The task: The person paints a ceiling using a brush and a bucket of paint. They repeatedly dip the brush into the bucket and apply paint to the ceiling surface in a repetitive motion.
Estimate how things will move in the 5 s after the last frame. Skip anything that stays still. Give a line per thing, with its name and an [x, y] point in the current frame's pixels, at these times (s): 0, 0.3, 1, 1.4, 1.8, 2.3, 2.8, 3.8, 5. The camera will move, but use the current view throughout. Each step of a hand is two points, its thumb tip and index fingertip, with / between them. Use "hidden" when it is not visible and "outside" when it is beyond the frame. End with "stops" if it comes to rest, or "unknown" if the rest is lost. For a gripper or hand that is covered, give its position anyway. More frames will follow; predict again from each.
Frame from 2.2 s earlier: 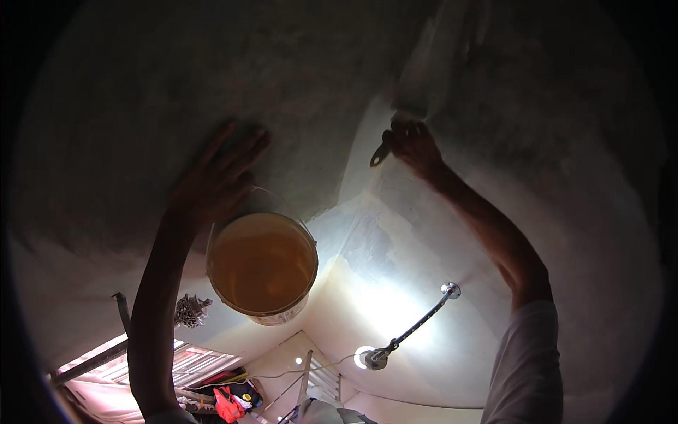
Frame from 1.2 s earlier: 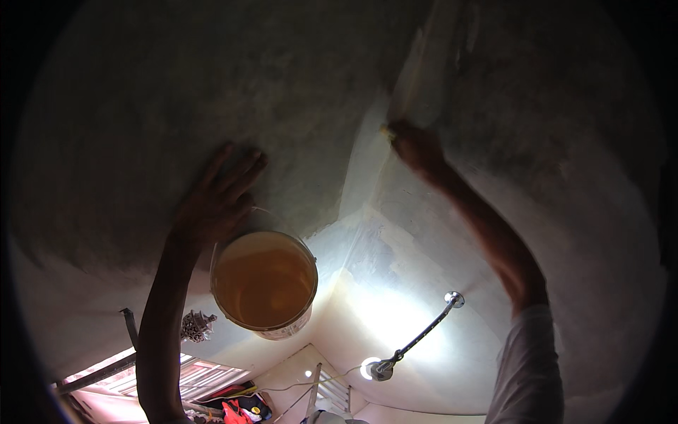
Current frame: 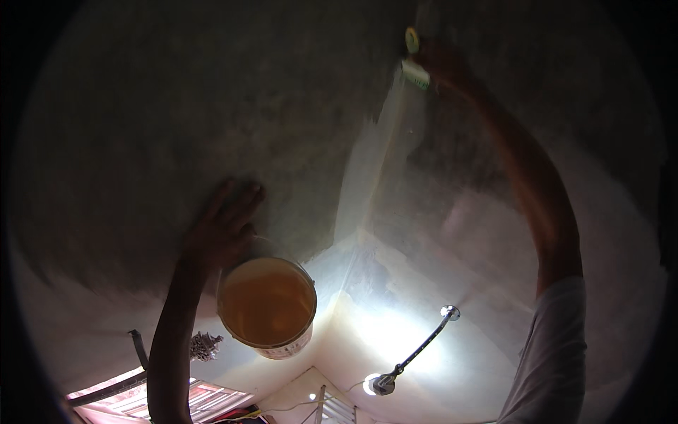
paintbrush: [415, 61] [426, 11] [407, 121] [426, 39] [404, 157] [440, 40] [424, 106] [413, 157] [390, 213]
right hand: [412, 56]/[416, 54] [420, 5]/outside [402, 123]/[407, 117] [439, 48]/[432, 38] [404, 164]/[406, 159] [434, 33]/[436, 26] [424, 120]/[420, 113] [411, 171]/[410, 165] [385, 222]/[390, 220]

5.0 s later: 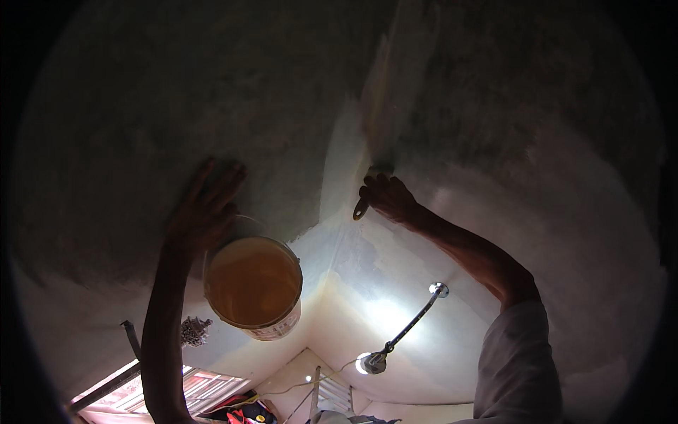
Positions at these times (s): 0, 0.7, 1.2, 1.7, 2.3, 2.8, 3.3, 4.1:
paintbrush: [372, 189] [390, 117] [351, 233] [396, 105] [353, 209] [357, 188] [395, 125] [300, 238]
right hand: [367, 198]/[373, 196] [389, 121]/[392, 114] [346, 242]/[347, 239] [397, 110]/[396, 106] [346, 224]/[349, 219] [357, 192]/[358, 193] [398, 124]/[393, 117] [302, 243]/[294, 233]

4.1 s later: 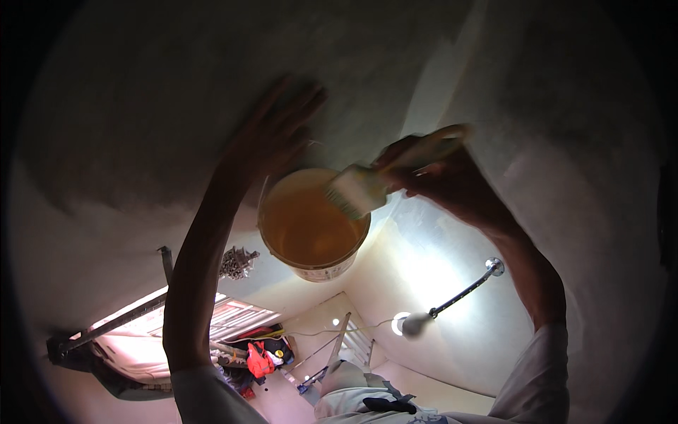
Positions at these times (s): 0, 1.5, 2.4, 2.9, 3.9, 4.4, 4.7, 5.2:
paintbrush: [390, 173] [373, 191] [562, 58] [587, 10] [584, 30] [536, 118] [589, 41] [563, 85]
right hand: [392, 178]/[383, 166] [389, 176]/[380, 179] [562, 51]/[565, 52] unknown

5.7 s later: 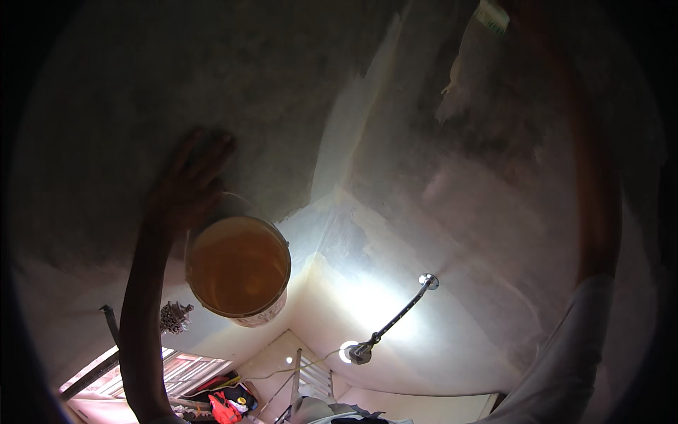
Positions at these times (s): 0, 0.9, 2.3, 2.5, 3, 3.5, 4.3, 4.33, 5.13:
paintbrush: [495, 13] [427, 125] [407, 147] [446, 72] [415, 98] [441, 86] [429, 65] [430, 82] [441, 27]
left hand: [216, 198]/[209, 192] [222, 197]/[217, 189] [218, 196]/[210, 189] [220, 195]/[212, 190] [214, 200]/[207, 194] [231, 191]/[222, 185] [217, 198]/[210, 192] [218, 198]/[212, 191] [222, 196]/[214, 192]
right hand: outside [432, 134]/[422, 119] [409, 151]/[405, 142] [445, 68]/[452, 61] [422, 95]/[417, 86] [442, 86]/[442, 74] [438, 60]/[430, 52] [435, 73]/[427, 65] [446, 29]/[445, 20]

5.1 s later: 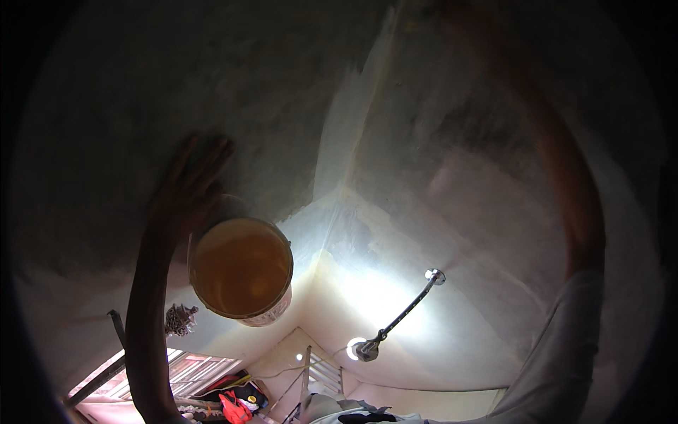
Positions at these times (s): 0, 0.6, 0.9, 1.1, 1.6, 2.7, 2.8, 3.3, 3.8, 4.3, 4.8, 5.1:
small paint bucket: [242, 271] [234, 275] [215, 284] [229, 278] [235, 273] [235, 272] [241, 269] [223, 280] [236, 274] [240, 271] [230, 276] [238, 272]
paintbrush: [422, 16] [372, 164] [380, 68] [394, 73] [371, 196] [389, 195] [408, 181] [444, 82] [412, 194] [481, 80] [417, 181] [475, 86]
right hand: [427, 17]/[425, 9] [374, 166]/[374, 164] [406, 78]/[401, 67] [404, 77]/[397, 64] [372, 199]/[371, 195] [386, 200]/[384, 193] [398, 180]/[394, 171] [462, 84]/[460, 73] [413, 198]/[409, 191] [479, 82]/[475, 65] [421, 189]/[413, 181] [470, 80]/[473, 76]

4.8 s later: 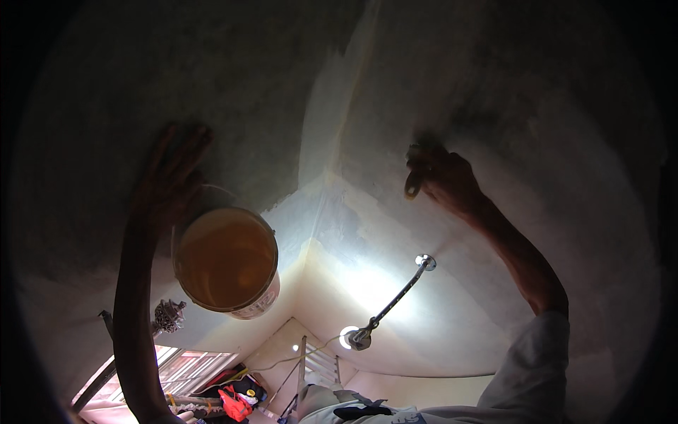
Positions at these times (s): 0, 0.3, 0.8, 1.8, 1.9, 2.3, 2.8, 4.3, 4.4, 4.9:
paintbrush: [420, 166] [481, 70] [506, 41] [469, 65] [423, 104] [394, 195] [412, 166] [385, 127] [376, 152] [348, 202]
left hand: [198, 191]/[191, 185] [201, 189]/[194, 181] [204, 189]/[194, 183] [200, 190]/[192, 184] [199, 191]/[192, 185] [208, 184]/[202, 179] [203, 185]/[196, 178] [210, 187]/[206, 178] [208, 186]/[204, 178] [204, 187]/[200, 179]
right hand: [424, 174]/[415, 166] [476, 65]/[478, 60] [490, 52]/[485, 37] [458, 63]/[452, 49] [431, 101]/[426, 90] [393, 204]/[392, 197] [410, 169]/[407, 161] [399, 129]/[404, 130] [381, 156]/[383, 155] [347, 207]/[349, 206]

